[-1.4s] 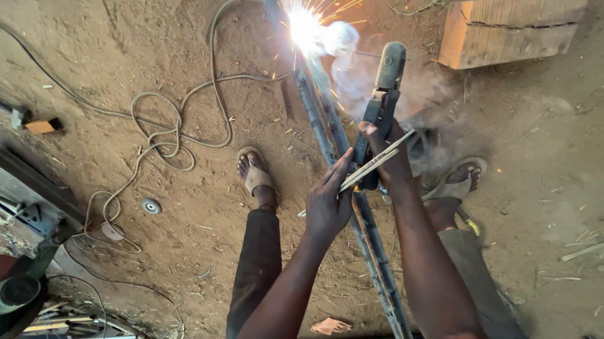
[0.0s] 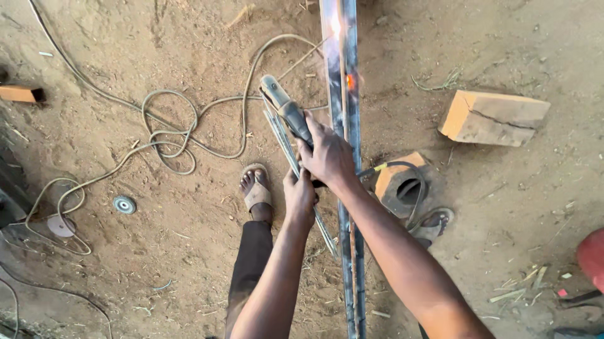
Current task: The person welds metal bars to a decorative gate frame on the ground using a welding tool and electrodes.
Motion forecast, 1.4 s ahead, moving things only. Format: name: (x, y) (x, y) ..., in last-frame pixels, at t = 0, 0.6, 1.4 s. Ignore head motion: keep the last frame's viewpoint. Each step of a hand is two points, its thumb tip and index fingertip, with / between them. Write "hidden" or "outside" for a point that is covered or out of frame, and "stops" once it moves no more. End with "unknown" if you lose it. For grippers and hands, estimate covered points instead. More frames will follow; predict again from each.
right hand: (298, 142)/(308, 110) (296, 140)/(310, 133) (291, 136)/(308, 130)

